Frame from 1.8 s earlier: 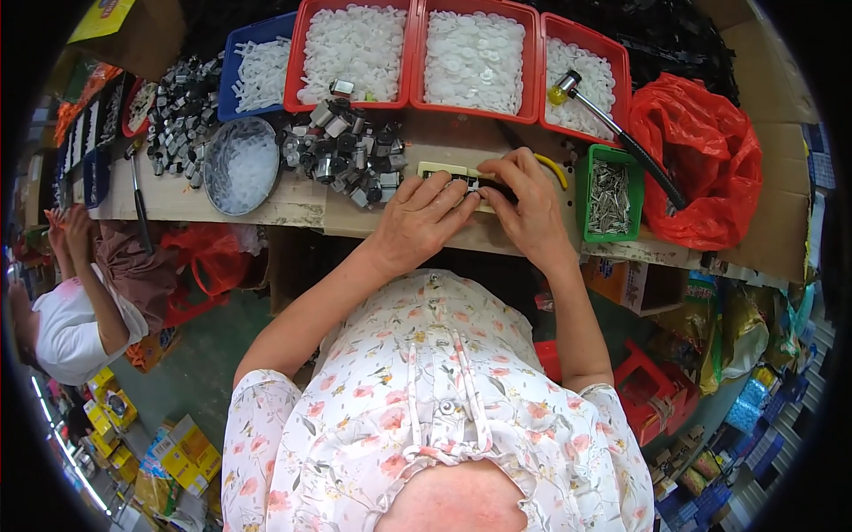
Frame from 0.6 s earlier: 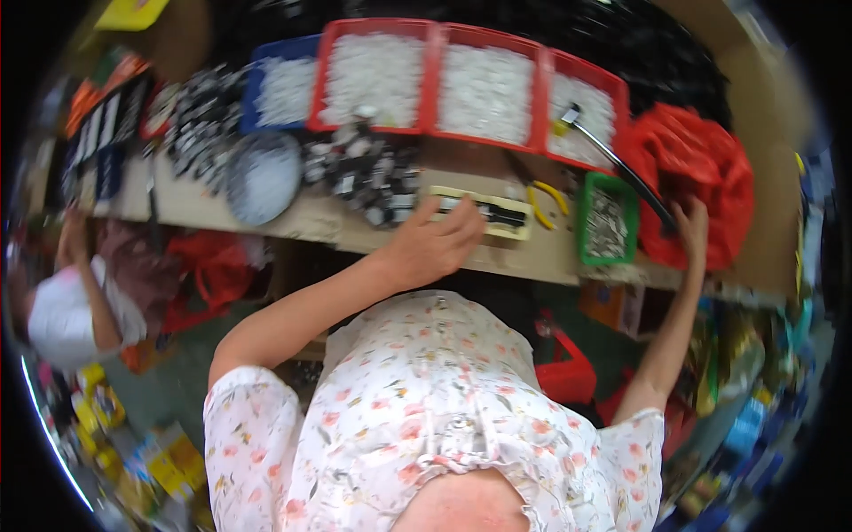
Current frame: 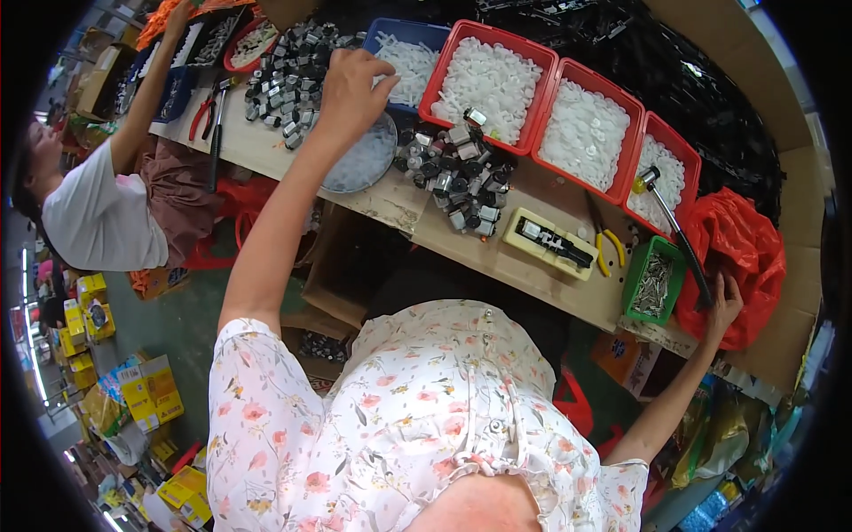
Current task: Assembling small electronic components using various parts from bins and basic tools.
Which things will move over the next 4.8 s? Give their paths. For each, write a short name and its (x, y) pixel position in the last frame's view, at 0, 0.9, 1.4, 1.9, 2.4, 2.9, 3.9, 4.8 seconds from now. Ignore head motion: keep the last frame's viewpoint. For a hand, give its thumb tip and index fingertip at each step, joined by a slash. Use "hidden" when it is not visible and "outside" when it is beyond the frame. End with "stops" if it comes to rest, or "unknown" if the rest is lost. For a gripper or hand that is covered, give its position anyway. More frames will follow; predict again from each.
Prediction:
white plastic rod: hidden hidden hidden hidden (390, 52) (382, 119) (478, 180) (566, 251)
small metal spring: hidden hidden hidden hidden (731, 275) (729, 269) (609, 253) (578, 279)
left hand: (397, 78)/(392, 70) (418, 60)/(412, 54) (418, 83)/(406, 77) (405, 82)/(397, 76) (397, 61)/(394, 50) (379, 116)/(374, 108) (471, 185)/(469, 170) (548, 251)/(550, 237)
right hand: (721, 275)/(720, 271) (720, 284)/(719, 278) (720, 281)/(721, 275) (725, 287)/(725, 278) (739, 283)/(742, 271) (741, 276)/(741, 264) (613, 258)/(608, 237) (572, 268)/(576, 259)

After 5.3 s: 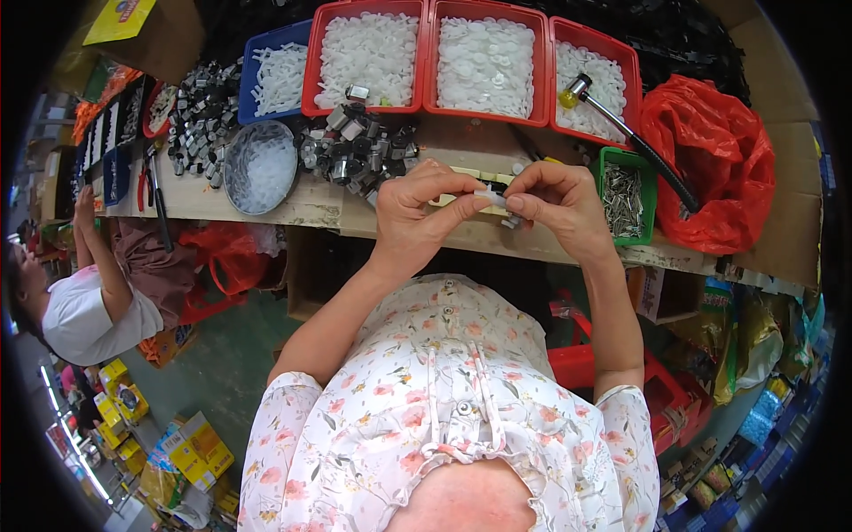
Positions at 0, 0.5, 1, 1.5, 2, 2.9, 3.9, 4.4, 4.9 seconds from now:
white plastic rod: (493, 198) (496, 195) (507, 192) (512, 196) (512, 197) (505, 189) hidden hidden hidden
small metal spring: (511, 219) (517, 204) (532, 204) (524, 203) (523, 202) (520, 199) hidden hidden hidden
black plastic cover: hidden hidden hidden hidden hidden (531, 13) (481, 188) (481, 188) (494, 190)
left hand: (477, 204)/(478, 188) (480, 209)/(487, 178) (480, 203)/(482, 176) (489, 201)/(494, 186) (485, 200)/(491, 192) (482, 166)/(484, 136) (427, 175)/(423, 149) (445, 186)/(446, 165) (481, 212)/(491, 186)
right hand: (507, 207)/(508, 198) (515, 223)/(515, 190) (535, 216)/(535, 188) (523, 214)/(520, 188) (529, 210)/(528, 189) (541, 19)/outside (499, 206)/(503, 179) (500, 203)/(502, 177) (598, 120)/(603, 101)

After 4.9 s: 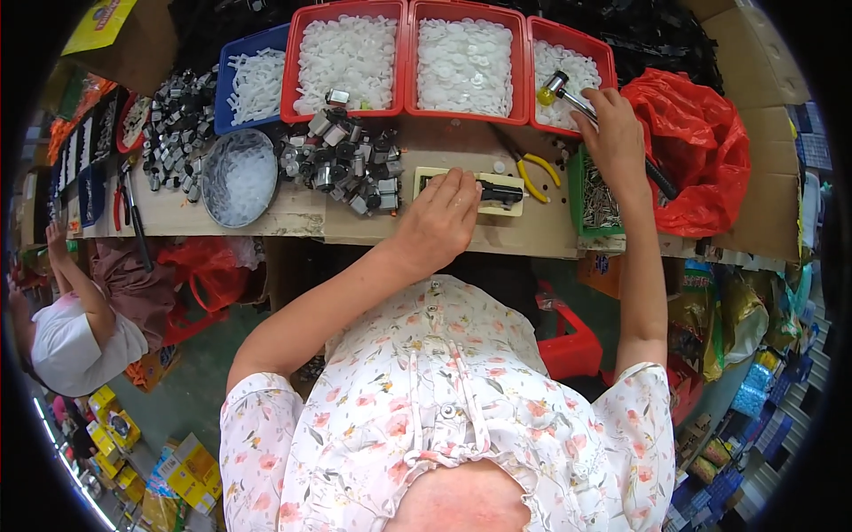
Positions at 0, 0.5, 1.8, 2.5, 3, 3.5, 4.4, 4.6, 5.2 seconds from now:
mallet with yellow tip and black handle: (607, 129) (616, 188) (513, 202) (542, 194) (575, 210) (609, 143) (608, 126) stops
yellow-handled pliers: (524, 162) (524, 162) (524, 162) (524, 162) (524, 162) (524, 162) (533, 164) (554, 180) (523, 210)
black plastic housing with motor and gears: (483, 196) (483, 196) (483, 196) (483, 196) (483, 196) (483, 196) (466, 176) (453, 182) (466, 206)
white plastic rod: hidden hidden hidden hidden hidden hidden (506, 143) (480, 155) (488, 192)
black plastic cover: (483, 192) (483, 192) (483, 192) (483, 192) (483, 192) (483, 192) (464, 172) (452, 178) (466, 202)
left hand: (465, 211)/(474, 185) (464, 210)/(471, 181) (474, 238)/(479, 202) (454, 234)/(463, 202) (456, 210)/(471, 184) (463, 212)/(471, 184) (465, 193)/(470, 152) (453, 205)/(460, 167) (468, 217)/(474, 185)
right hand: (576, 115)/(580, 97) (596, 183)/(598, 157) (501, 195)/(494, 168) (519, 190)/(520, 161) (555, 213)/(556, 189) (591, 119)/(595, 108) (546, 181)/(548, 170) (567, 197)/(561, 188) (544, 227)/(531, 207)

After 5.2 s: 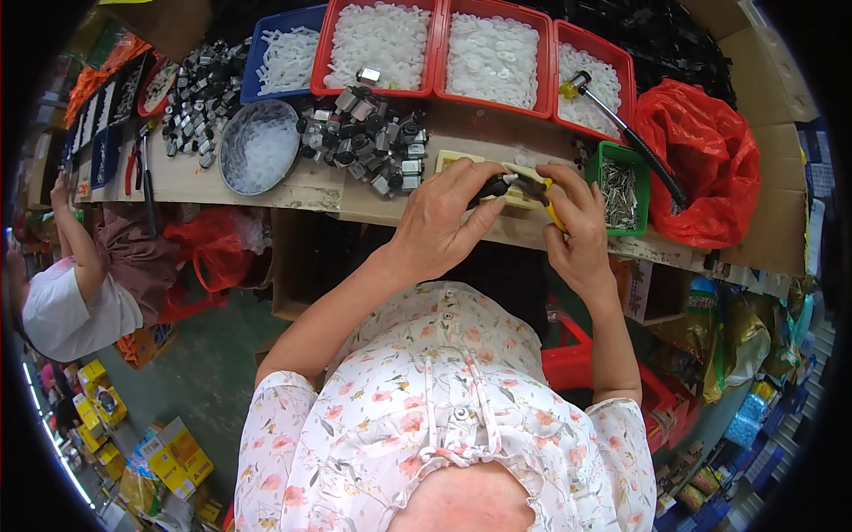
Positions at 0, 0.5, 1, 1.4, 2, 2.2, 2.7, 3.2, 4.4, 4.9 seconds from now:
yellow-handled pliers: (543, 198) (530, 232) (510, 215) (533, 158) (528, 146) stops
black plastic housing with motor and gears: (487, 190) (479, 218) (383, 266) hidden hidden hidden hidden hidden hidden hidden
white plastic rod: (510, 178) (499, 213) (405, 260) hidden hidden hidden hidden hidden hidden hidden
black plastic cover: (487, 186) (479, 214) (383, 264) hidden hidden hidden hidden hidden hidden hidden
black plastic housing shell: hidden hidden hidden hidden hidden (520, 58) (483, 174) (480, 175) (490, 179) (490, 179)
small silver motor: hidden hidden hidden hidden hidden hidden hidden (387, 171) (458, 169) hidden
left hand: (489, 202)/(496, 170) (488, 223)/(487, 224) (398, 267)/(398, 275) (377, 146)/(380, 136) outside (452, 97)/(456, 85) (403, 195)/(396, 171) (390, 182)/(386, 161) (430, 187)/(424, 160) (437, 198)/(452, 167)
right hand: (561, 221)/(549, 199) (544, 242)/(545, 236) (528, 228)/(521, 215) (552, 181)/(549, 158) (554, 179)/(547, 143) (532, 133)/(526, 101) (505, 194)/(499, 178) (507, 205)/(491, 175) (468, 180)/(472, 160) (470, 180)/(469, 162)

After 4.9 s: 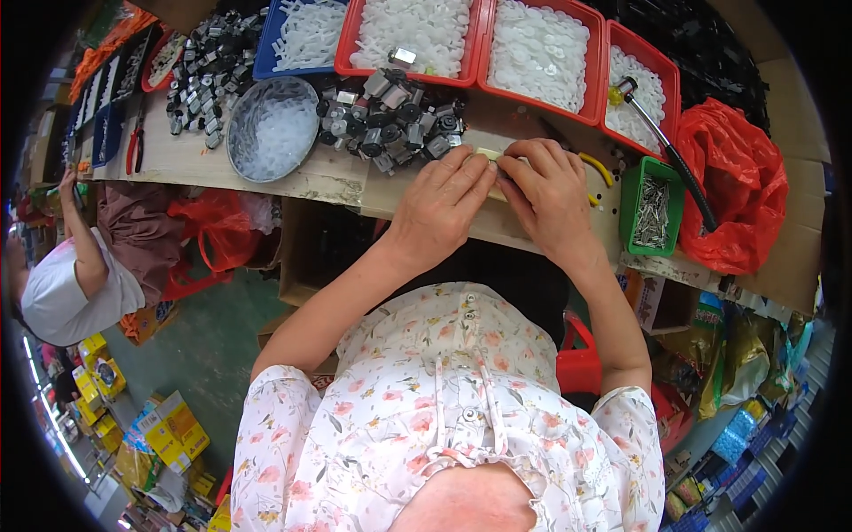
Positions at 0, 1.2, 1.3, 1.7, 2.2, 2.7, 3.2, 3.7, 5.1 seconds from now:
small white plastic gear: hidden hidden hidden hidden (516, 127) (542, 154) (537, 156) (535, 178) (515, 177)
thin metal pin: hidden hidden hidden (648, 187) (545, 149) (552, 164) (541, 163) (534, 186) (514, 181)
left hand: (468, 198)/(489, 167) (431, 27)/(430, 17) (429, 26)/(429, 17) (426, 23)/(427, 17) (505, 127)/(503, 125) (532, 156)/(524, 154) (522, 160)/(520, 158) (530, 197)/(534, 170) (504, 200)/(510, 182)
right hand: (505, 181)/(507, 163) (654, 196)/(658, 194) (656, 197)/(659, 195) (652, 188)/(655, 186) (558, 156)/(563, 146) (558, 174)/(568, 166) (543, 174)/(556, 160) (544, 181)/(550, 173) (553, 176)/(555, 166)

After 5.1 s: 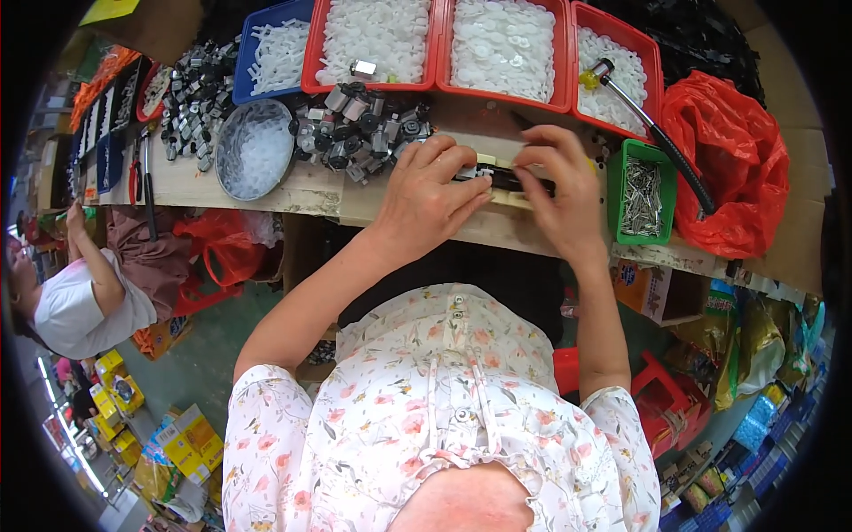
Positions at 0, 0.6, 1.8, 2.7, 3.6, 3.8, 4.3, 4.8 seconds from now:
flat white plastic gear: hidden hidden (548, 76) (546, 136) (501, 178) (491, 176) (493, 170) hidden
thin metal pin: hidden hidden (614, 153) (550, 142) (502, 182) (493, 180) (495, 175) hidden
left hand: (480, 199)/(484, 180) (510, 91)/(517, 84) (541, 79)/(539, 74) (530, 139)/(538, 129) (487, 194)/(493, 163) (479, 209)/(485, 183) (481, 206)/(488, 184) (504, 183)/(512, 159)
right hand: (528, 170)/(528, 159) (639, 173)/(643, 167) (620, 163)/(625, 158) (556, 155)/(560, 145) (511, 184)/(516, 175) (507, 185)/(511, 176) (507, 184)/(510, 176) (640, 182)/(646, 174)

